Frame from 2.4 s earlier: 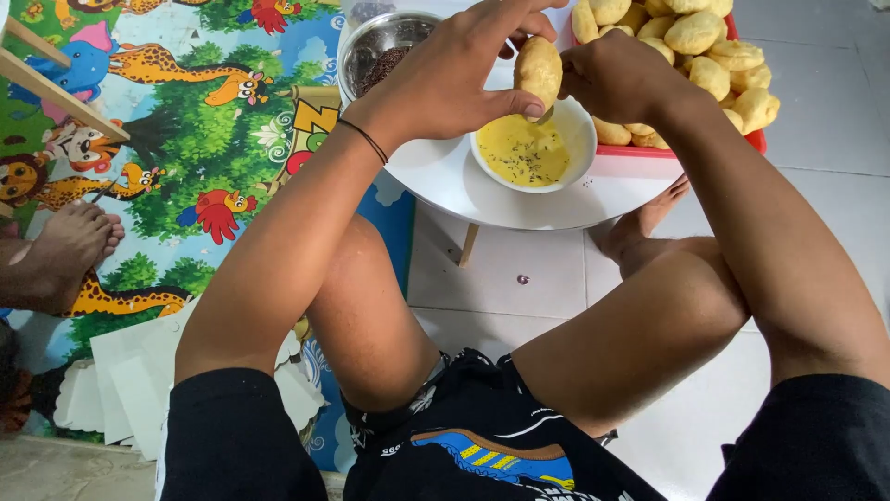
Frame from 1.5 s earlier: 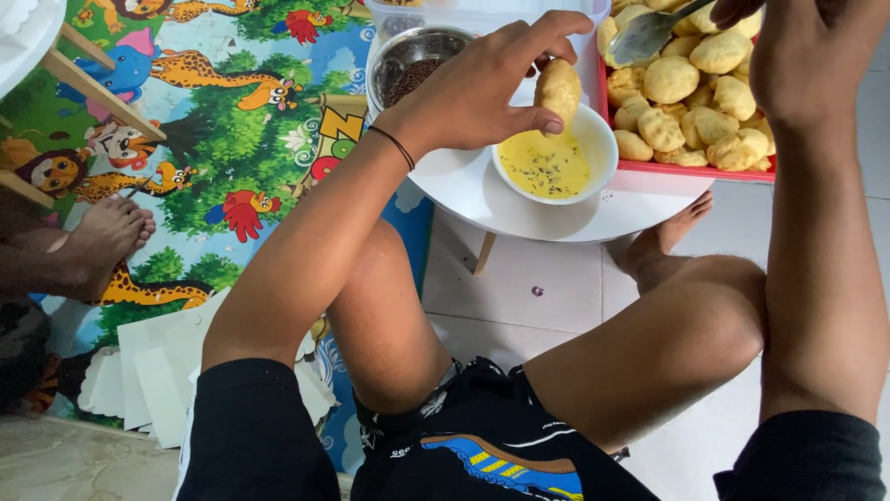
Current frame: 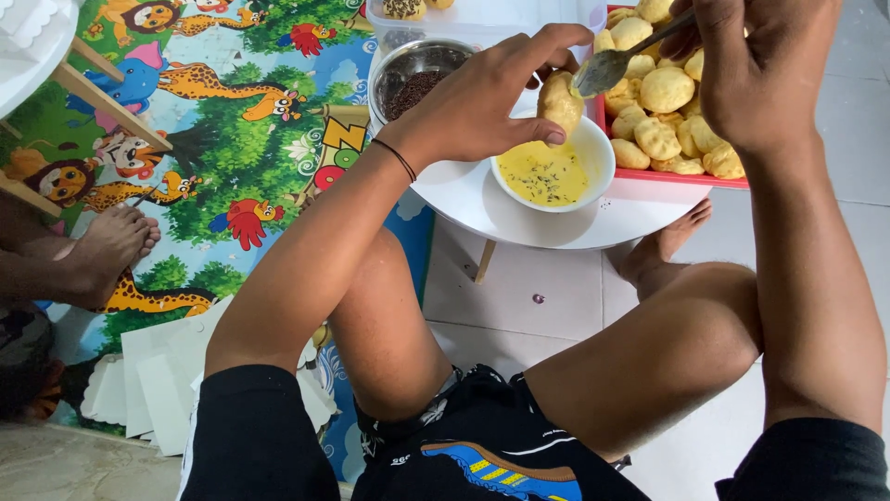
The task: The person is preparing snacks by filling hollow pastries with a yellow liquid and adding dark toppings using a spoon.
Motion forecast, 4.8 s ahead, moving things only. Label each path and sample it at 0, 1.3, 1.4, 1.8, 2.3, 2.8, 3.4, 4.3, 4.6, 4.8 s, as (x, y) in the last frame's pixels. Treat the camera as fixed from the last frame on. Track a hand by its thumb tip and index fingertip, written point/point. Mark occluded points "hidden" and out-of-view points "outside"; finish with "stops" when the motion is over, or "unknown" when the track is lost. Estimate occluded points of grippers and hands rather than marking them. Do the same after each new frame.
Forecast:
metal spoon: (622, 58) (622, 57) (622, 56) (628, 50) (617, 55) (624, 50) (642, 46) (581, 118) (579, 113) (574, 114)
right hand: outside/(689, 3) outside/(689, 9) outside/(691, 7) outside/(696, 7) outside/(684, 8) outside/(695, 8) outside/(714, 0) (605, 89)/(603, 94) (606, 86)/(604, 90) (600, 94)/(590, 97)

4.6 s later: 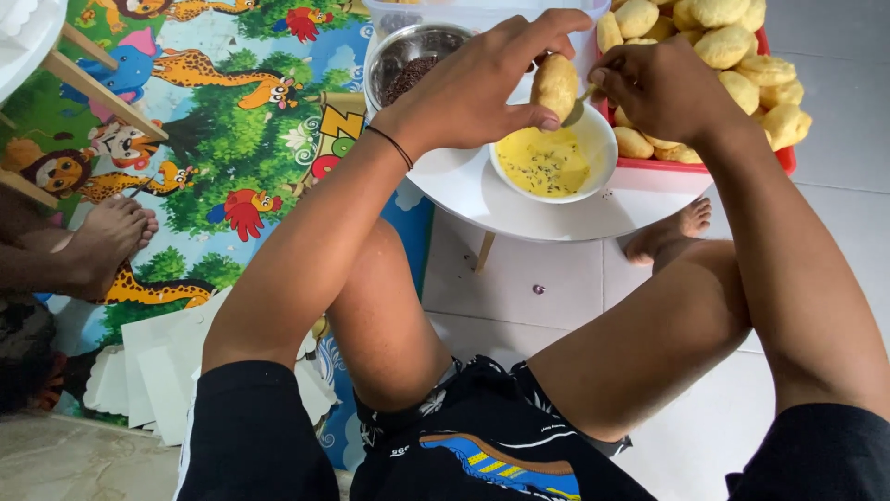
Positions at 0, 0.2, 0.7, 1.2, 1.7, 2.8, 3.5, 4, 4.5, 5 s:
round golden pastry: (555, 88) (554, 86) (551, 88) (548, 89) (539, 91) (549, 75) (551, 55) (553, 60) (559, 60) (559, 56)
metal spoon: (580, 103) (575, 103) (561, 123) (617, 83) (618, 48) (636, 31) (625, 31) (635, 31) (648, 25) (641, 32)
left hand: (543, 125)/(582, 26) (543, 124)/(582, 23) (539, 125)/(582, 25) (538, 126)/(577, 30) (523, 128)/(575, 29) (536, 109)/(571, 15) (540, 84)/(554, 4) (546, 83)/(555, 5) (550, 84)/(561, 14) (547, 76)/(560, 7)
right hand: (607, 75)/(605, 79) (601, 83)/(591, 86) (588, 106)/(580, 105) (666, 38)/(651, 44) outside/(686, 2) outside outside outside outside outside

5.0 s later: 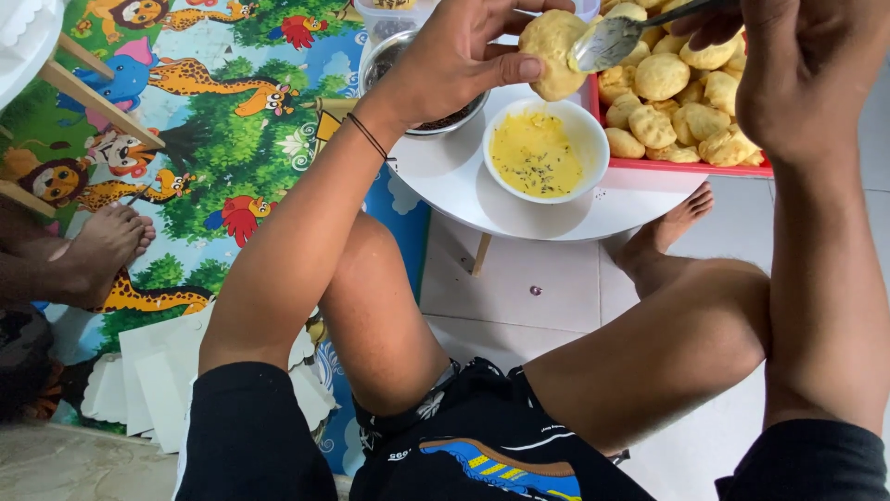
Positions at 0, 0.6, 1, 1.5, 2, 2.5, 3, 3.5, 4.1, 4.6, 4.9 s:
round golden pastry: (553, 54) (549, 62) (546, 45) (551, 27) (552, 21) (551, 38) (542, 39) (542, 42) (536, 57) (517, 51) (507, 71)
metal spoon: (636, 29) (634, 34) (659, 17) (602, 102) (584, 123) (585, 125) (581, 130) (586, 112) (571, 125) (571, 137) (592, 97)
left hand: (542, 75)/(554, 6) (529, 82)/(549, 10) (525, 66)/outside (531, 49)/outside (531, 40)/outside (544, 58)/(544, 4) (545, 83)/(544, 13) (539, 88)/(531, 12) (528, 102)/(540, 18) (511, 96)/(496, 31) (497, 117)/(510, 28)
right hand: outside outside outside (649, 43)/(656, 43) (609, 84)/(609, 81) (604, 88)/(596, 76) (590, 92)/(581, 78) (603, 78)/(604, 77) (590, 103)/(583, 103) (586, 114)/(581, 115) (627, 62)/(620, 65)

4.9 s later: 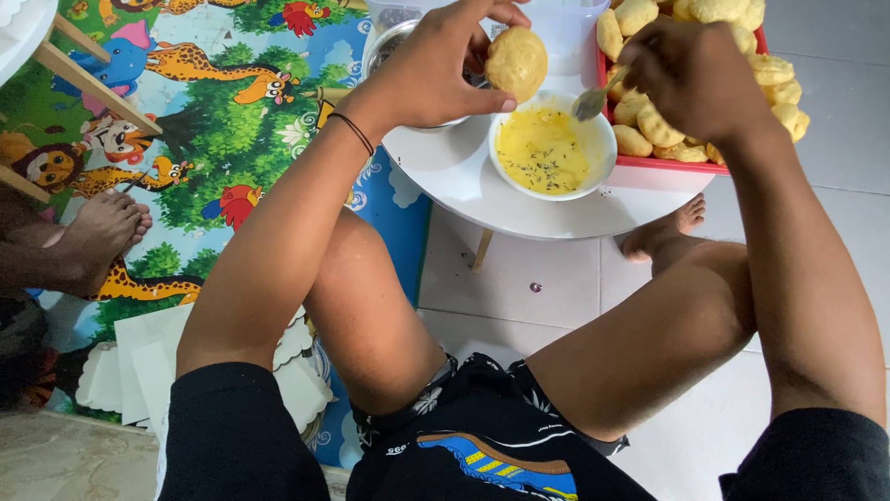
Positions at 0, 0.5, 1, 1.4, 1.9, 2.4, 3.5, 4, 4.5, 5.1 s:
round golden pastry: (516, 64) (523, 92) (522, 89) (521, 92) (525, 102) stops
metal spoon: (601, 93) (611, 56) (583, 71) (597, 59) (578, 73) (586, 66) (575, 75) (582, 70) stops
left hand: (504, 111)/(520, 19) (501, 134)/(535, 31) (504, 127)/(536, 27) (501, 128)/(533, 31) (506, 137)/(543, 42) stops
right hand: (638, 57)/(631, 60) outside/(671, 18) (649, 21)/(645, 35) (658, 11)/(656, 27) (640, 29)/(638, 42) (647, 21)/(650, 34) (635, 31)/(634, 44) (641, 27)/(643, 40) stops

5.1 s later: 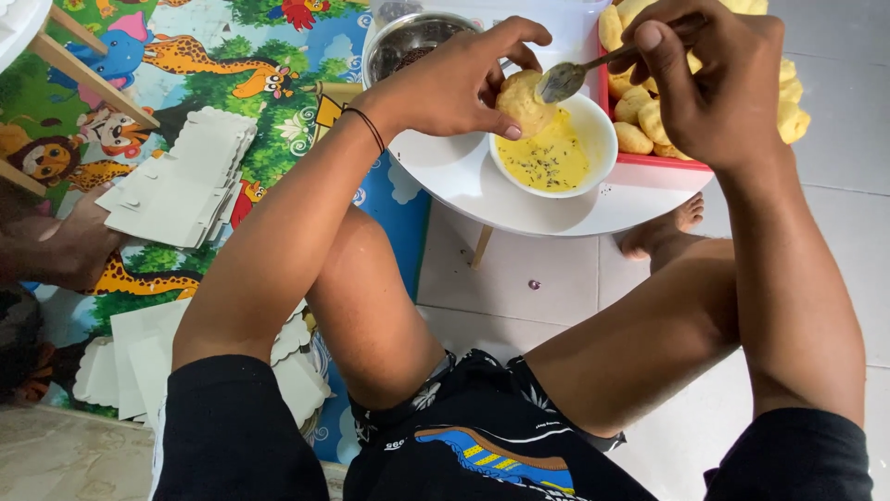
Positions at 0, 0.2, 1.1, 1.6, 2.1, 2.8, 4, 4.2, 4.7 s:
metal spoon: (585, 68) (602, 46) (575, 107) (579, 112) (580, 110) (581, 108) (591, 113) (618, 69) (589, 76)
left hand: (504, 138)/(544, 41) (504, 138)/(543, 42) (502, 136)/(544, 45) (498, 138)/(541, 44) (495, 139)/(538, 45) (491, 144)/(532, 52) (488, 146)/(530, 62) (492, 145)/(532, 61) (511, 137)/(547, 39)
right hand: (642, 23)/(642, 34) (653, 5)/(656, 23) (598, 88)/(590, 90) (599, 87)/(594, 96) (601, 88)/(596, 94) (603, 86)/(595, 90) (614, 77)/(611, 92) (662, 21)/(651, 36) (668, 7)/(641, 37)

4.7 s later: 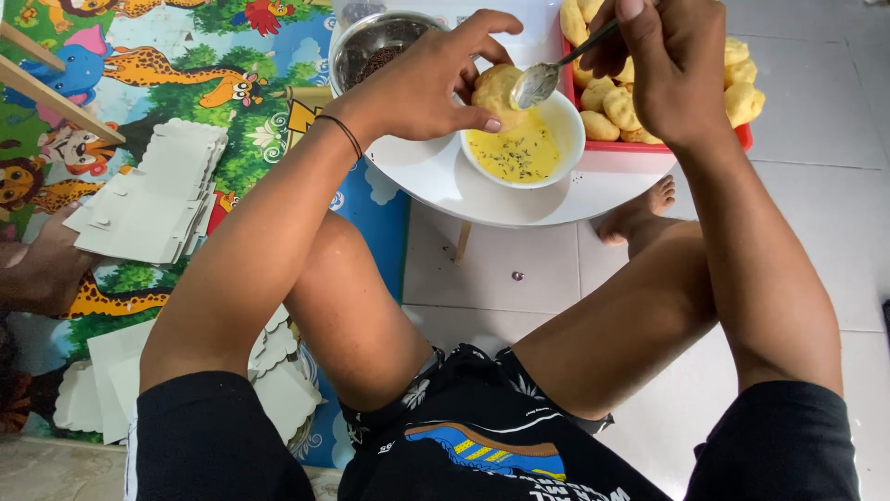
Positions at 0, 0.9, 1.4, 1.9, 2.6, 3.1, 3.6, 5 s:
metal spoon: (558, 67) (566, 61) (564, 61) (569, 59) (566, 68) (569, 66) (581, 51) (554, 99)
right hand: outside/(606, 26) (640, 1)/(619, 21) (636, 2)/(616, 25) (644, 3)/(623, 25) (634, 11)/(617, 31) (627, 12)/(619, 30) (621, 10)/(612, 20) (573, 75)/(569, 79)

